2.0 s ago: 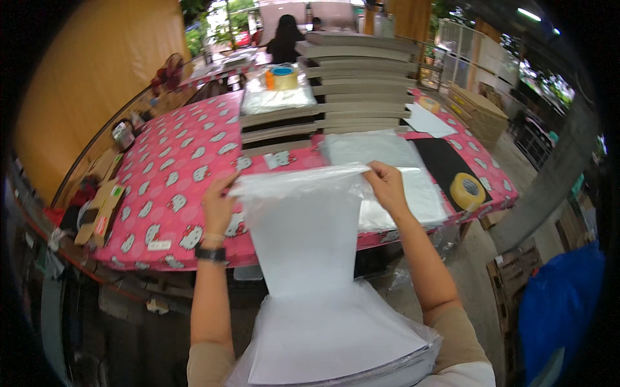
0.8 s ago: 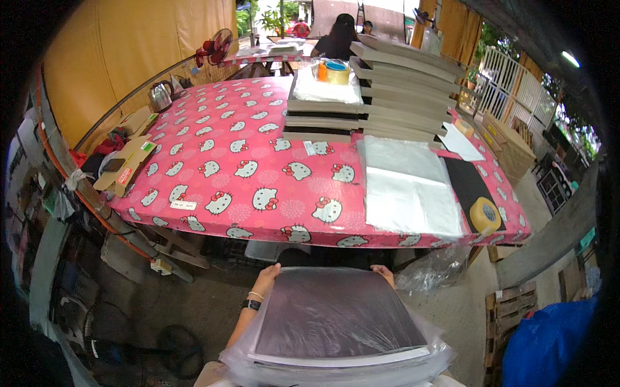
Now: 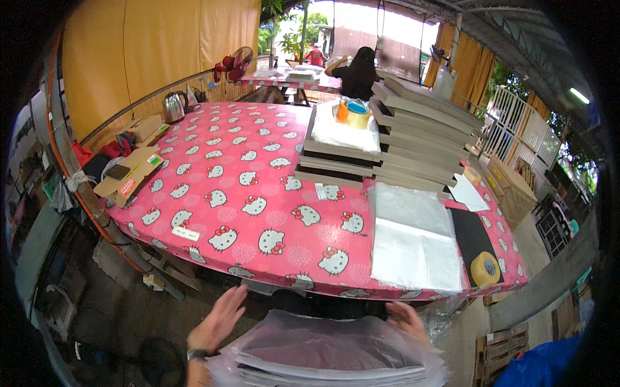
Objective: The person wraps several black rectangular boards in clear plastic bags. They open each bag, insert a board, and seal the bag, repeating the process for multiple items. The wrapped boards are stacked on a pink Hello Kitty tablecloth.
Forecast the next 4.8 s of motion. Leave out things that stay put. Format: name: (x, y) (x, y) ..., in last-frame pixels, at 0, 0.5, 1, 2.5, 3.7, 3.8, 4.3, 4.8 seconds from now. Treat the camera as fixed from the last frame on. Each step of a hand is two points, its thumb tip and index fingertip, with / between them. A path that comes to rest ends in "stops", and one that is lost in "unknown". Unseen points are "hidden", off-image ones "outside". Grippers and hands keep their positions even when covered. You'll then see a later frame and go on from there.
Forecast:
stack of black boards in clear plastic bags: (327, 350) (329, 315) (334, 295) (303, 185) (299, 185) (301, 186) (296, 173) (232, 226)
left hand: (232, 326)/(237, 290) (246, 327)/(250, 298) (294, 313)/(279, 285) (254, 161)/(249, 153) (263, 189)/(252, 172) (268, 204)/(258, 184) (268, 227)/(253, 210) (208, 242)/(200, 244)
right hand: (397, 321)/(395, 303) (396, 326)/(407, 295) (386, 313)/(395, 287) (363, 150)/(366, 142) (342, 198)/(352, 176) (338, 211)/(349, 187) (323, 224)/(336, 203) (260, 227)/(271, 233)

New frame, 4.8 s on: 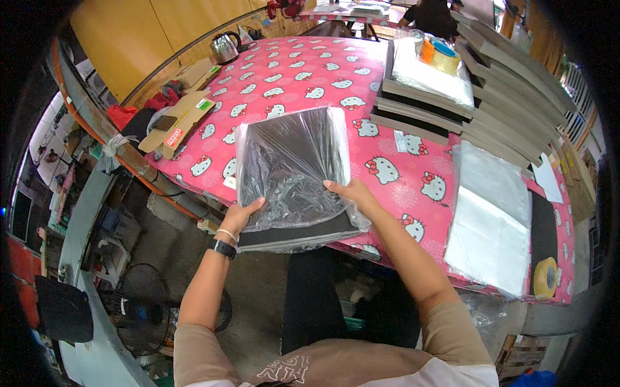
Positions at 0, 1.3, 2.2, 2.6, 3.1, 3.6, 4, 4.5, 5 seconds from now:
stack of black boards in clear plastic bags: (294, 176) (281, 99) (266, 79) (261, 77) (266, 77) (267, 77) (277, 71) stops
left hand: (263, 197)/(255, 195) (257, 120)/(257, 128) (252, 86)/(253, 96) (249, 87)/(248, 91) (257, 85)/(257, 88) (261, 83)/(259, 89) (270, 92)/(264, 100) (361, 154)/(363, 151) (404, 196)/(404, 192)
right hand: (327, 180)/(339, 185) (328, 140)/(327, 138) (309, 169)/(309, 165) (305, 168)/(304, 165) (308, 171)/(309, 168) (310, 169)/(310, 166) (315, 154)/(316, 155) (475, 124)/(471, 136) (502, 56)/(491, 41)

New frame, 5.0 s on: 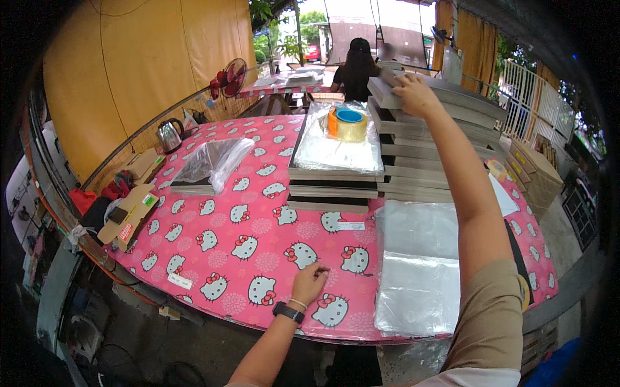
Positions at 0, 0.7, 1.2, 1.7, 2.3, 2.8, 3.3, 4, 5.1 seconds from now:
stack of bare black boards: (441, 91) (444, 91) (437, 162) (323, 340) (265, 336) (260, 330) (278, 233) (281, 226) (264, 204)
left hand: (326, 274)/(326, 269) (322, 269)/(322, 263) (350, 141)/(393, 129) (287, 247)/(308, 244) (226, 357)/(226, 339) (220, 342)/(220, 328) (239, 266)/(234, 241) (243, 267)/(234, 245) (259, 293)/(248, 256)
right hand: (406, 100)/(392, 89) (436, 96)/(430, 85) (529, 220)/(519, 184) outside (332, 334)/(332, 306) (312, 312)/(323, 290) (355, 253)/(366, 217) (324, 260)/(339, 230) (314, 230)/(340, 188)

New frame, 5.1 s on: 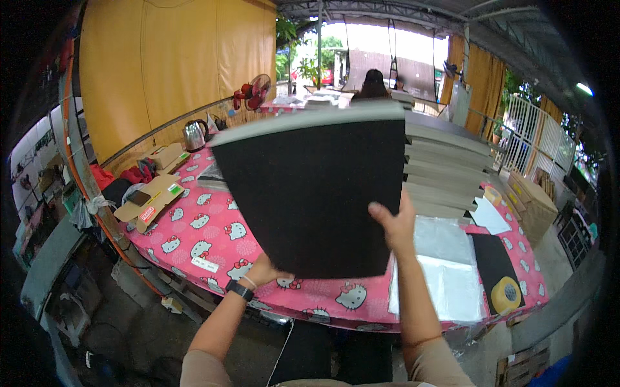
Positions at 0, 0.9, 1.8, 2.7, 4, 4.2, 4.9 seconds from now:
stack of bare black boards: (318, 193) (315, 195) (391, 202) (355, 209) (350, 324) (371, 329) (354, 298)
left hand: (293, 277)/(287, 243) (298, 280)/(293, 258) (329, 225)/(315, 193) (292, 262)/(273, 228) (301, 348)/(286, 335) (316, 349)/(302, 335) (304, 317)/(296, 303)
right hand: (370, 204)/(385, 181) (363, 192)/(372, 171) (366, 276)/(373, 261) (370, 301)/(386, 271) (419, 335)/(451, 279) (451, 324)/(459, 303) (403, 321)/(402, 316)

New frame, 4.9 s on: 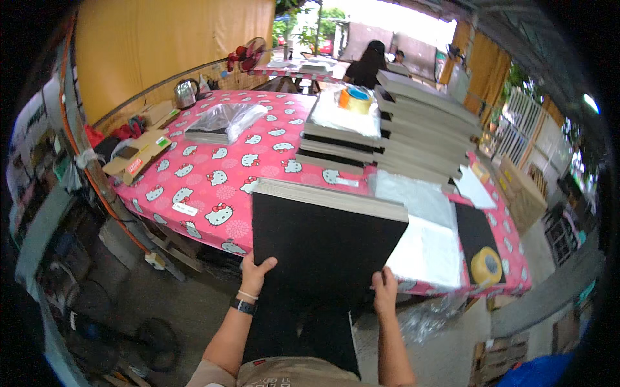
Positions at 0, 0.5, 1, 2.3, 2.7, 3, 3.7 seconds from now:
stack of bare black boards: (325, 244) (328, 234) (353, 249) (328, 250) (311, 248) (312, 247) (312, 242)
left hand: (273, 259)/(268, 247) (283, 250)/(278, 237) (295, 261)/(295, 249) (287, 247)/(280, 232) (271, 247)/(265, 240) stops
right hand: (375, 273)/(375, 269) (371, 265)/(370, 270) (386, 295)/(386, 291) (344, 308)/(354, 301) (383, 274)/(385, 264) (398, 273)/(400, 261) (400, 274)/(398, 265)

